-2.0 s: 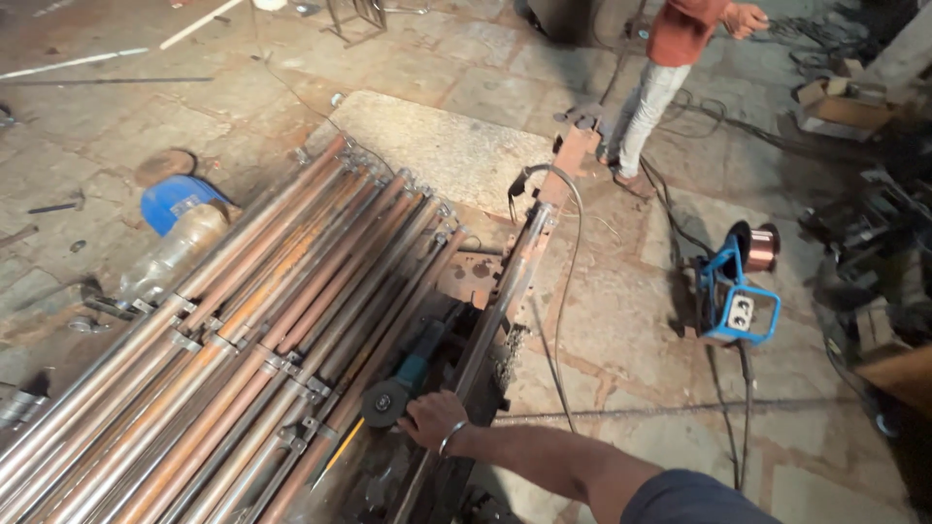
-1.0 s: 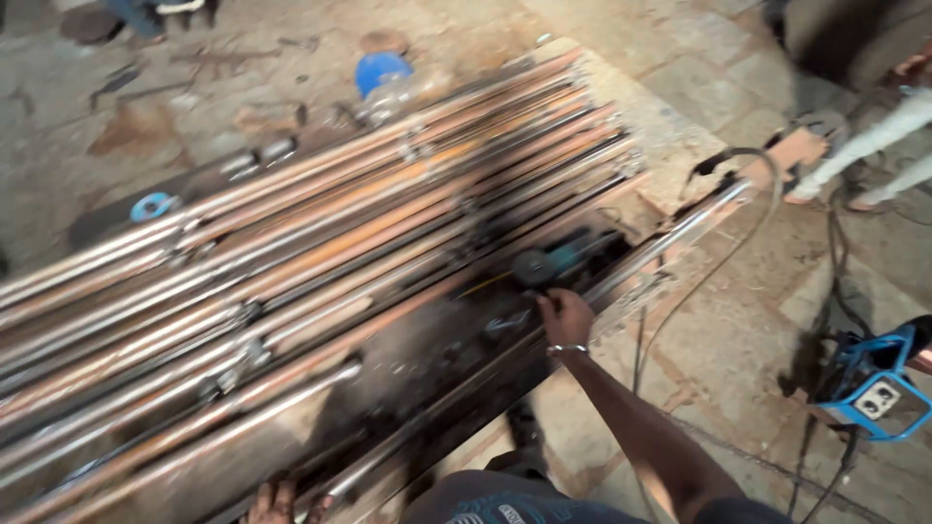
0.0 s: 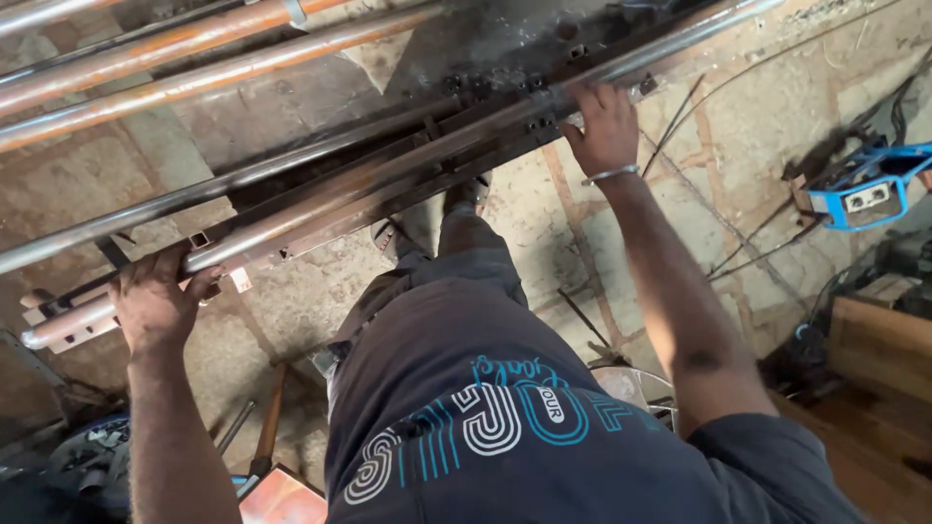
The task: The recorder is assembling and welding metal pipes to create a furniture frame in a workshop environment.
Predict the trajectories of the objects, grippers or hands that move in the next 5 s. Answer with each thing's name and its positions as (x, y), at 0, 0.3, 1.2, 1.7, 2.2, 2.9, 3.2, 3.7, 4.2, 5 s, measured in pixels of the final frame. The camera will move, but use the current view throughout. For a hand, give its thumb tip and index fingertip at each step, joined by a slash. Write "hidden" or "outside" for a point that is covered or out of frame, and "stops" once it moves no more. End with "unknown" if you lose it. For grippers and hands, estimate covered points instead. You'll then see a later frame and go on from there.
long steel pipe with clamp brackets: (451, 143) (457, 144) (417, 166) (413, 170) (420, 163) (393, 197) (452, 174) (521, 174) (532, 182) (475, 187)
left hand: (221, 271)/(185, 250) (229, 263)/(199, 240) (257, 259)/(224, 255) (272, 259)/(240, 246) (272, 259)/(238, 239) (258, 287)/(220, 264) (202, 310)/(161, 305) (450, 230)/(436, 201) (533, 201)/(518, 176) (351, 302)/(323, 278)
right hand: (564, 125)/(577, 85) (554, 115)/(545, 81) (403, 195)/(381, 162) (441, 181)/(429, 146) (479, 156)/(469, 133) (446, 200)/(419, 156) (486, 166)/(478, 152) (521, 168)/(544, 131) (572, 148)/(561, 162) (584, 107)/(568, 115)

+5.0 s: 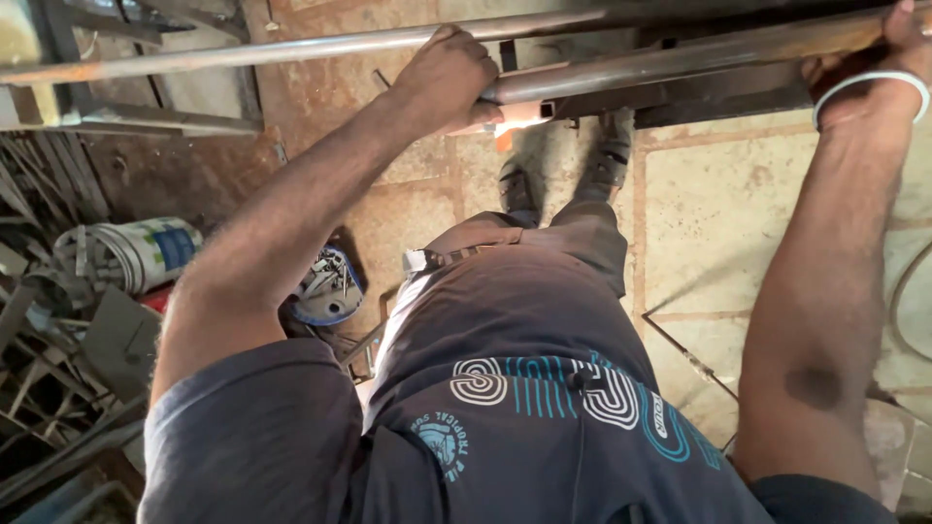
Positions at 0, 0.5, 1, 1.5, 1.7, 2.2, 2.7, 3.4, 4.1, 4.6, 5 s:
long steel pipe with clamp brackets: (699, 55) (697, 59) (683, 40) (681, 37) (679, 41) (679, 13) (702, 10) (735, 54) outside outside outside
left hand: (496, 128)/(480, 89) (489, 112)/(482, 68) (494, 89)/(472, 23) (505, 102)/(485, 45) (509, 97)/(482, 42) (462, 41)/(465, 37) (475, 29)/(466, 17) (502, 32)/(495, 28) (445, 24)/(448, 56) (588, 7)/(611, 26) (564, 20)/(583, 25)
right hand: (906, 7)/(870, 14) (913, 3)/(869, 6) (930, 28)/(906, 29) outside/(911, 10) outside/(908, 4) outside outside outside outside outside outside

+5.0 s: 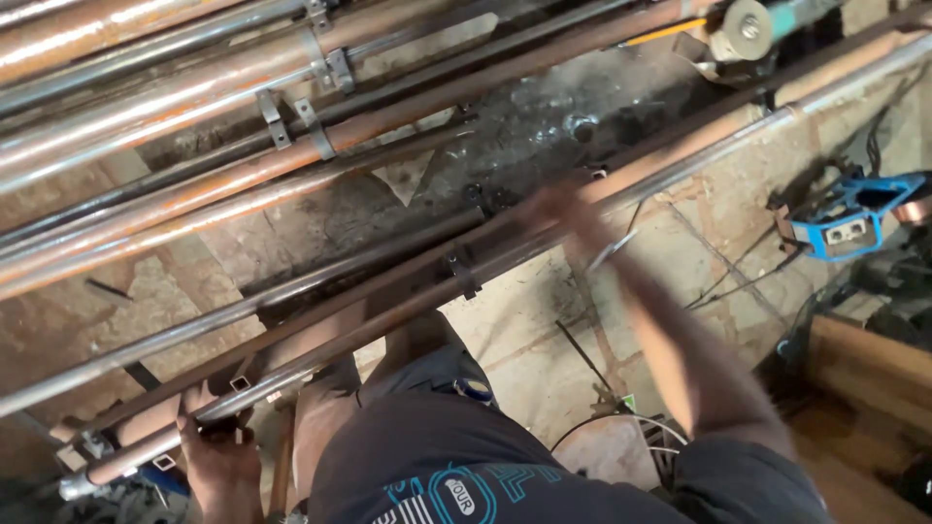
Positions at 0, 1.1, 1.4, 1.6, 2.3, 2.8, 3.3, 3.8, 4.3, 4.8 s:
long steel pipe with clamp brackets: (524, 249) (433, 351) (387, 382) (361, 424) (346, 446) (344, 451) (342, 451) (331, 459) (330, 461) (333, 446)
flat grey metal bar: hidden hidden hidden (228, 387) (213, 402) (266, 426) (241, 419) (239, 420) (222, 405) (217, 442)
left hand: (182, 427)/(208, 411) (251, 451)/(276, 435) (249, 461)/(269, 439) (261, 462)/(282, 441) (305, 449)/(318, 430) (303, 453)/(314, 433) (306, 452)/(319, 435) (301, 458)/(314, 438) (297, 460)/(314, 441) (308, 449)/(322, 430)

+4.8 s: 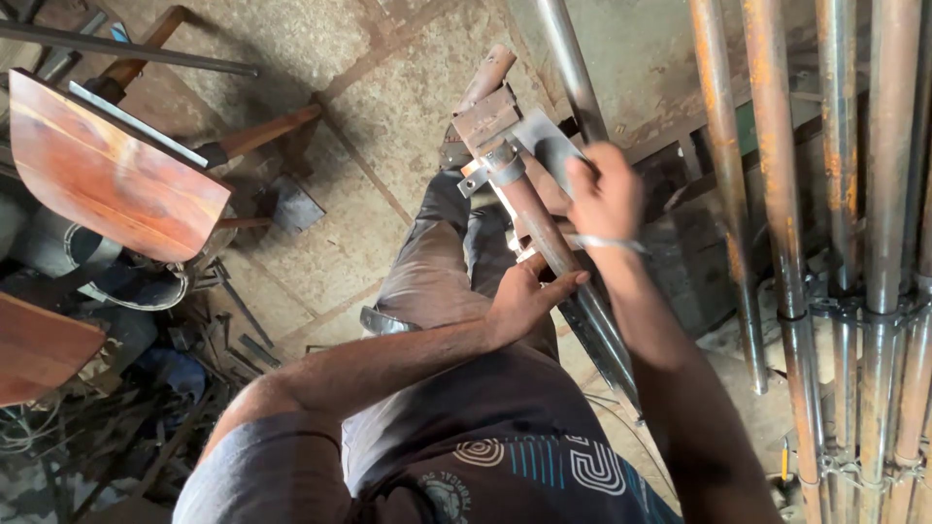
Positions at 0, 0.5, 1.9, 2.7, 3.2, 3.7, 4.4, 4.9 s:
long steel pipe with clamp brackets: (594, 313) (595, 313) (635, 341) (626, 351) (609, 346) (624, 302) (713, 278) (732, 256)
flat grey metal bar: (553, 153) (593, 148) (579, 192) (556, 173) (554, 174) (740, 304) hidden hidden
left hand: (579, 281)/(574, 273) (579, 282)/(572, 273) (586, 299)/(581, 276) (561, 302)/(558, 292) (554, 294)/(547, 282) (548, 193)/(527, 195) (571, 109)/(557, 98) (579, 15)/outside
right hand: (583, 166)/(586, 167) (611, 156)/(612, 161) (594, 192)/(596, 183) (553, 185)/(565, 175) (555, 181)/(569, 176) (760, 305)/(768, 307) (838, 303)/(855, 299) (612, 86)/(644, 46)

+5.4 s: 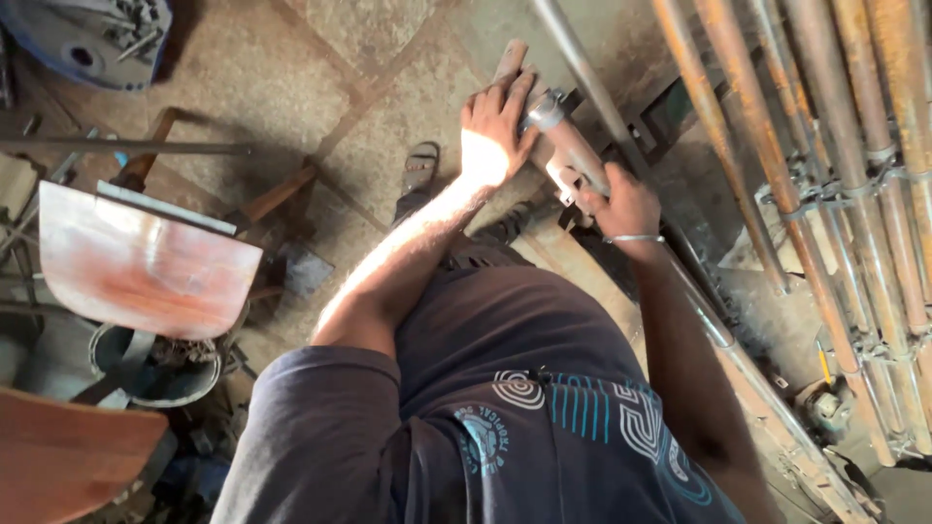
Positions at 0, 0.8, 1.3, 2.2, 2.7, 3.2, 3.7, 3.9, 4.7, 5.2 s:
long steel pipe with clamp brackets: (706, 316) (695, 299) (690, 305) (646, 270) (632, 288) (647, 301) (687, 379) (703, 402) (754, 460) (758, 457)
left hand: (538, 128)/(527, 70) (521, 140)/(535, 109) (539, 146)/(532, 61) (527, 116)/(528, 66) outside (638, 294)/(661, 274) (677, 381)/(680, 365) (694, 400)/(702, 386) (745, 444)/(760, 435) (741, 441)/(755, 435)
right hand: (585, 190)/(605, 174) (584, 196)/(597, 171) (587, 197)/(600, 182) (570, 227)/(610, 202) (550, 291)/(591, 286) (558, 353)/(577, 353) (593, 423)/(599, 421) (611, 422)/(616, 418) (733, 424)/(743, 433) (741, 431)/(741, 428)

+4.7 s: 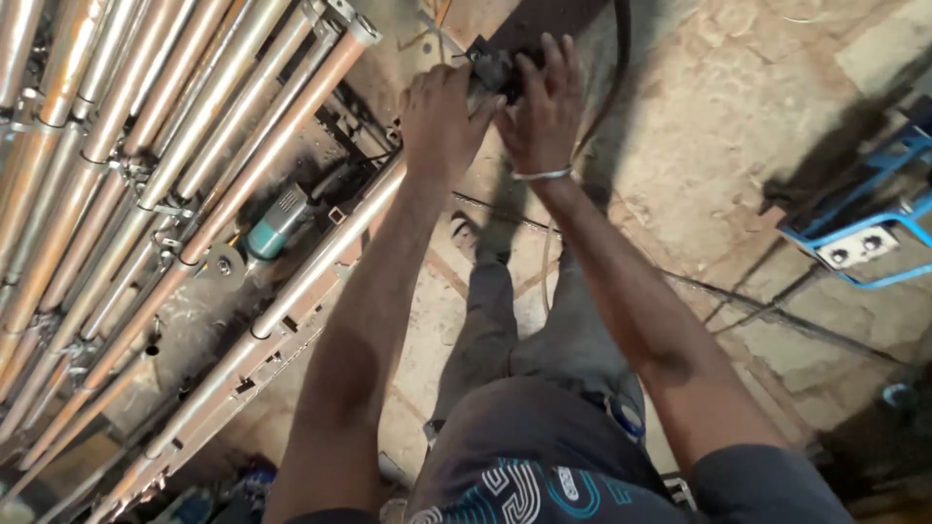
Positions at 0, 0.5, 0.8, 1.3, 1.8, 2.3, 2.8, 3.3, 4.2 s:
long steel pipe with clamp brackets: (317, 268) (341, 230) (344, 233) (328, 245) (329, 249) (348, 246) (346, 227) (331, 237) (323, 245)
left hand: (500, 95)/(465, 61) (506, 99)/(476, 66) (505, 102)/(477, 65) (434, 164)/(408, 161) (440, 170)/(412, 165) (483, 118)/(453, 86) (416, 179)/(380, 167) (421, 186)/(388, 184) (430, 182)/(392, 191)
right hand: (501, 99)/(526, 57) (499, 88)/(514, 64) (504, 91)/(515, 65) (495, 85)/(514, 61) (496, 92)/(516, 67) (498, 98)/(514, 70) (486, 102)/(503, 69) (481, 104)/(498, 77) (485, 103)/(502, 77)

